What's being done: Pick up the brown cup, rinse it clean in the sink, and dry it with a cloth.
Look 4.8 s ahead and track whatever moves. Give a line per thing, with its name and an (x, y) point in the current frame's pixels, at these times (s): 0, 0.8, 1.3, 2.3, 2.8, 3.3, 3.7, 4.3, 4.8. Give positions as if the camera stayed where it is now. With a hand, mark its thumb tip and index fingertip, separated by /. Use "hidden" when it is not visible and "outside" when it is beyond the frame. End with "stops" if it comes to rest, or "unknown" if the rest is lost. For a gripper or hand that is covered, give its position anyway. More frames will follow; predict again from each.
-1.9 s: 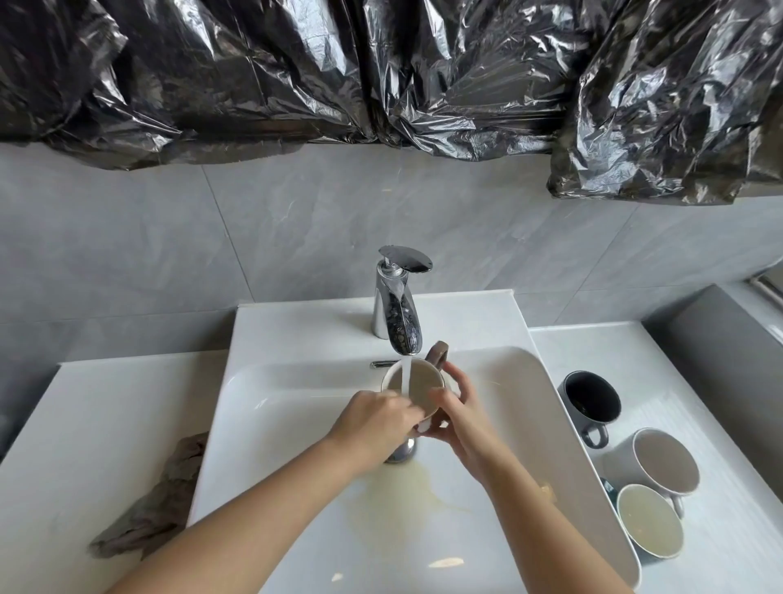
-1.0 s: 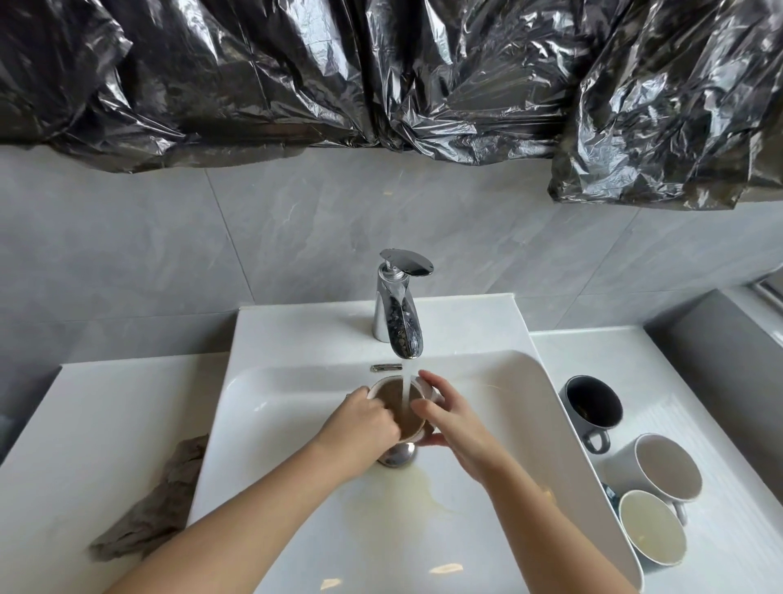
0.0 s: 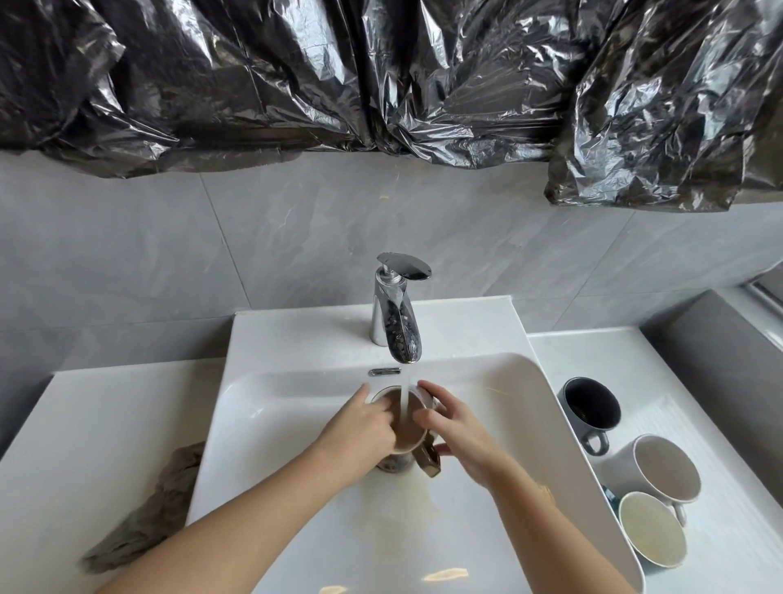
brown mug: (401, 420) (398, 426) (401, 428) (400, 423) (394, 422) (396, 427) (380, 412) (383, 404) (375, 412)
left hand: (357, 456)/(373, 448) (371, 445)/(382, 444) (367, 484)/(392, 462) (417, 460)/(404, 433) (387, 399)/(400, 397) (380, 387)/(401, 403) (337, 382)/(370, 389) (370, 382)/(392, 392) (342, 367)/(383, 398)
right hand: (415, 417)/(412, 384) (414, 424)/(420, 385) (412, 423)/(410, 394) (409, 395)/(396, 395) (399, 403)/(397, 382) (412, 390)/(394, 393) (411, 381)/(377, 419) (410, 391)/(393, 399) (411, 387)/(387, 400)

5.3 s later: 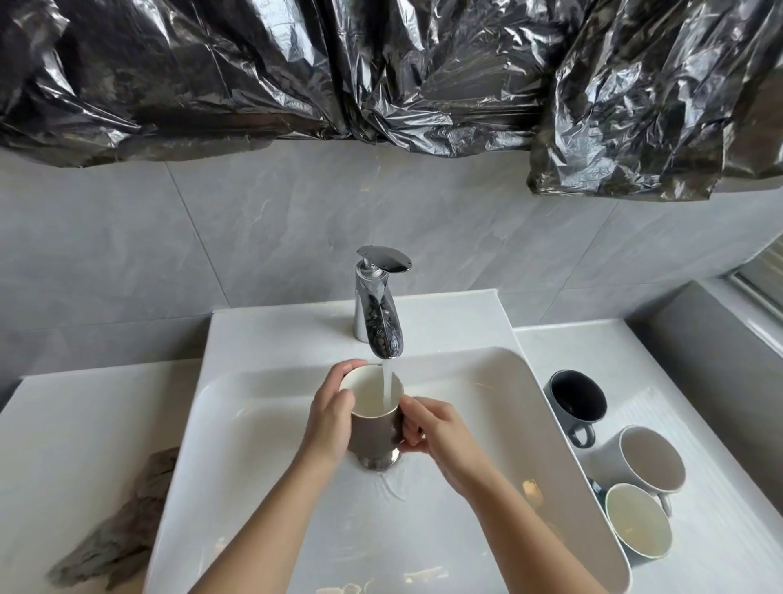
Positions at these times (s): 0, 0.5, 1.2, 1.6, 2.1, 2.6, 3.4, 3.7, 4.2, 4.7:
brown mug: (372, 410) (390, 419) (388, 427) (384, 433) (387, 421) (384, 422) (390, 432) (387, 423) (389, 421) (385, 428)
left hand: (352, 401)/(372, 369) (369, 459)/(370, 447) (359, 454)/(379, 437) (353, 452)/(374, 447) (326, 460)/(344, 467) (342, 444)/(356, 446) (346, 453)/(358, 464) (336, 487)/(356, 478) (342, 500)/(369, 474) (328, 473)/(352, 465)
right hand: (397, 394)/(417, 428) (404, 412)/(427, 429) (402, 428)/(395, 396) (395, 427)/(392, 394) (399, 411)/(397, 385) (397, 416)/(395, 383) (396, 415)/(387, 390) (402, 421)/(399, 390) (401, 425)/(418, 385) (394, 416)/(420, 381)

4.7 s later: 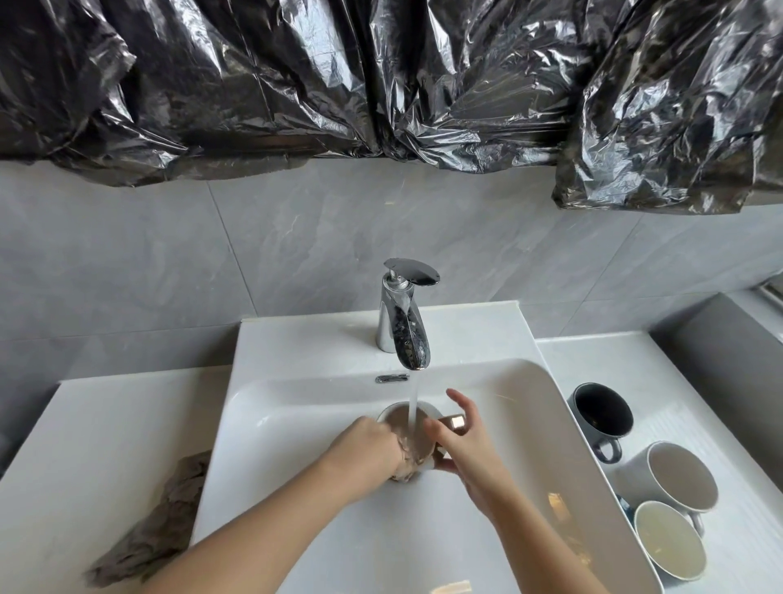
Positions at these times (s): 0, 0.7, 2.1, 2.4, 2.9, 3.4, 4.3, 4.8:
brown mug: (410, 437) (416, 438) (390, 459) (380, 456) (366, 432) (342, 479) (325, 497) (375, 449)
gray cloth: (157, 527) (157, 527) (157, 527) (157, 527) (157, 527) (157, 527) (184, 496) (293, 465)
left hand: (353, 481)/(377, 474) (383, 502)/(392, 484) (387, 419)/(408, 449) (387, 436)/(370, 428) (385, 471)/(338, 391) (356, 455)/(333, 454) (182, 517)/(192, 503) (275, 479)/(300, 456)
right hand: (420, 426)/(443, 391) (423, 427)/(418, 412) (409, 467)/(407, 413) (405, 432)/(396, 428) (418, 457)/(387, 405) (389, 448)/(377, 436) (374, 479)/(367, 475) (416, 462)/(409, 457)

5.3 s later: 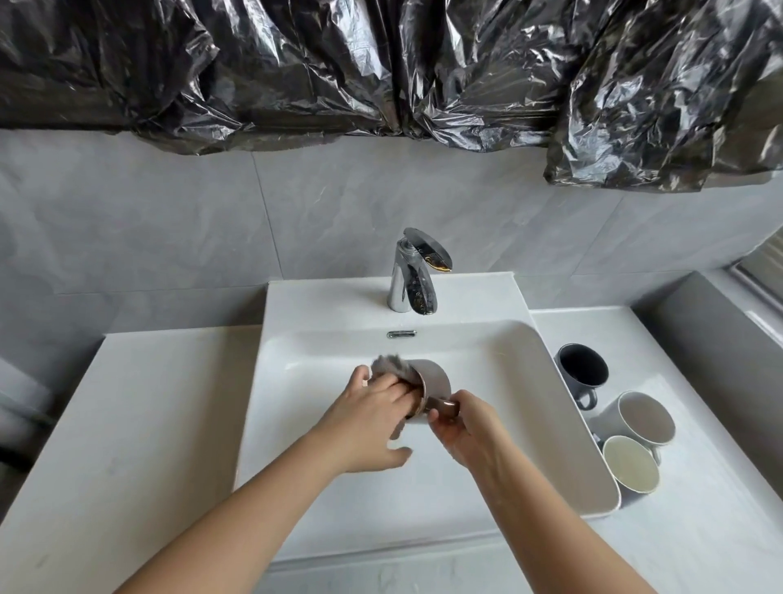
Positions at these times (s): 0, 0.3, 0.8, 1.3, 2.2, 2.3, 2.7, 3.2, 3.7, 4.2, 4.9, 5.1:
brown mug: (423, 388) (414, 395) (421, 397) (426, 386) (443, 397) (441, 395) (434, 390) (439, 398) (441, 390) (434, 383) stops
gray cloth: (393, 374) (394, 390) (400, 388) (398, 373) (415, 381) (412, 378) (405, 394) (399, 431) (413, 379) (390, 420) (396, 377) (397, 427)
left hand: (404, 448)/(411, 411) (364, 434)/(385, 430) (389, 424)/(413, 415) (435, 403)/(442, 397) (437, 428)/(425, 421) (422, 431)/(427, 422) (433, 409)/(436, 406) (443, 425)/(446, 413) (408, 414)/(422, 411) (426, 417)/(452, 396) (423, 422)/(435, 408) (442, 411)/(447, 394)
right hand: (446, 412)/(437, 402) (441, 412)/(436, 410) (437, 370)/(415, 388) (445, 375)/(426, 370) (459, 365)/(432, 371) (455, 366)/(437, 364) (450, 372)/(428, 363) (450, 383)/(437, 363) (455, 364)/(428, 362) (436, 384)/(438, 347) (440, 366)/(422, 356) (438, 374)/(435, 345)

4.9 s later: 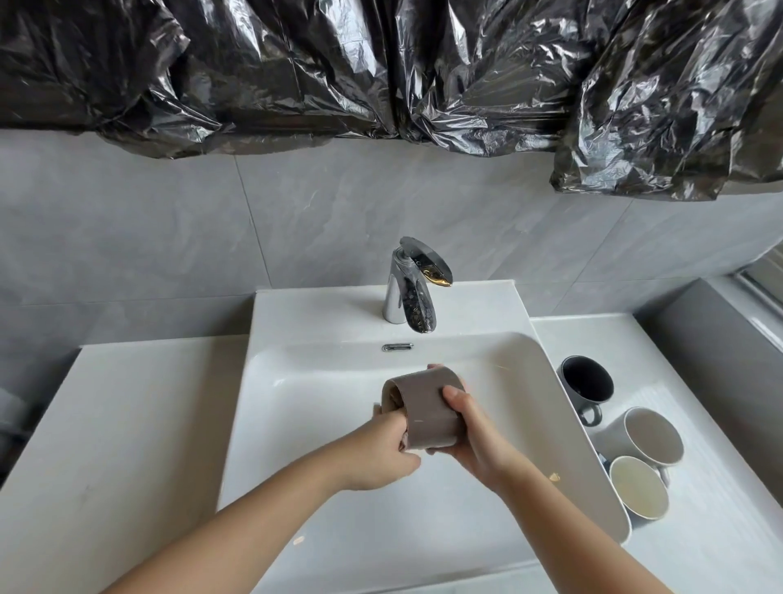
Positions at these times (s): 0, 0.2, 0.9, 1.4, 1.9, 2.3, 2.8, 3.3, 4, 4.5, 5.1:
brown mug: (426, 409) (427, 408) (430, 407) (425, 403) (427, 420) (429, 409) (443, 403) (406, 401) (426, 432) (438, 413) (438, 407)
gray cloth: (391, 403) (393, 463) (401, 432) (392, 426) (410, 431) (381, 423) (356, 407) (346, 384) (428, 400) (440, 419) (404, 444)
left hand: (421, 450)/(433, 434) (441, 442)/(446, 419) (432, 464)/(444, 422) (435, 411)/(441, 405) (437, 462)/(450, 440) (403, 394)/(424, 400) (358, 394)/(353, 405) (392, 397)/(371, 374) (423, 409)/(429, 377) (428, 427)/(446, 411) (420, 370)/(426, 380)
right hand: (440, 390)/(420, 376) (437, 400)/(434, 364) (440, 385)/(420, 373) (430, 395)/(432, 354) (443, 386)/(417, 386) (429, 406)/(432, 365) (471, 383)/(431, 389) (440, 378)/(409, 384) (428, 393)/(396, 401) (449, 385)/(417, 388) (447, 393)/(433, 374)

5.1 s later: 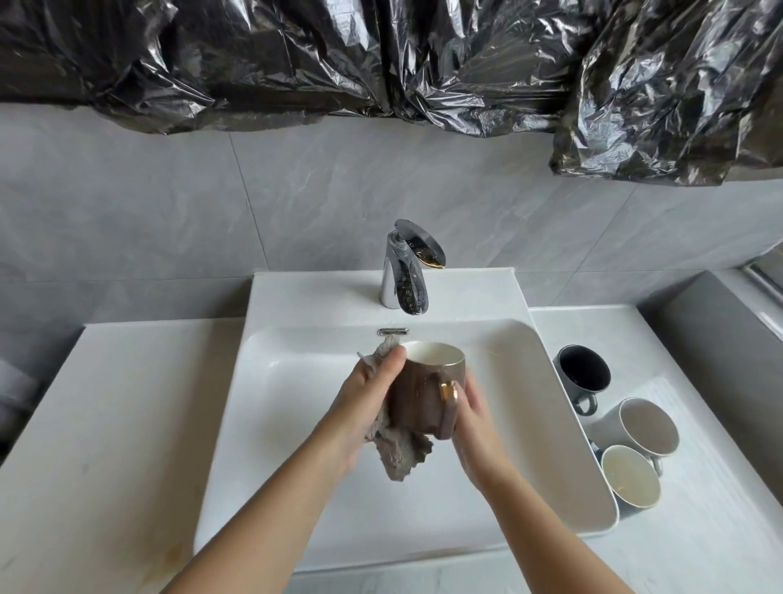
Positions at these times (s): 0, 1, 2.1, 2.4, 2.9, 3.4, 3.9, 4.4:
brown mug: (427, 388) (400, 393) (393, 379) (403, 377) (400, 394) (399, 389) (404, 400) (411, 411)
gray cloth: (391, 423) (370, 353) (351, 378) (363, 361) (373, 347) (360, 368) (361, 376) (389, 371)
left hand: (409, 350)/(416, 361) (362, 348)/(380, 379) (376, 369)/(373, 357) (362, 356)/(381, 363) (368, 346)/(382, 370) (386, 372)/(394, 358) (376, 383)/(385, 377) (396, 377)/(405, 375)
right hand: (436, 374)/(424, 356) (416, 397)/(408, 356) (401, 398)/(421, 364) (418, 387)/(427, 359) (417, 404)/(421, 367) (416, 383)/(424, 344) (413, 395)/(407, 385) (423, 398)/(414, 374)

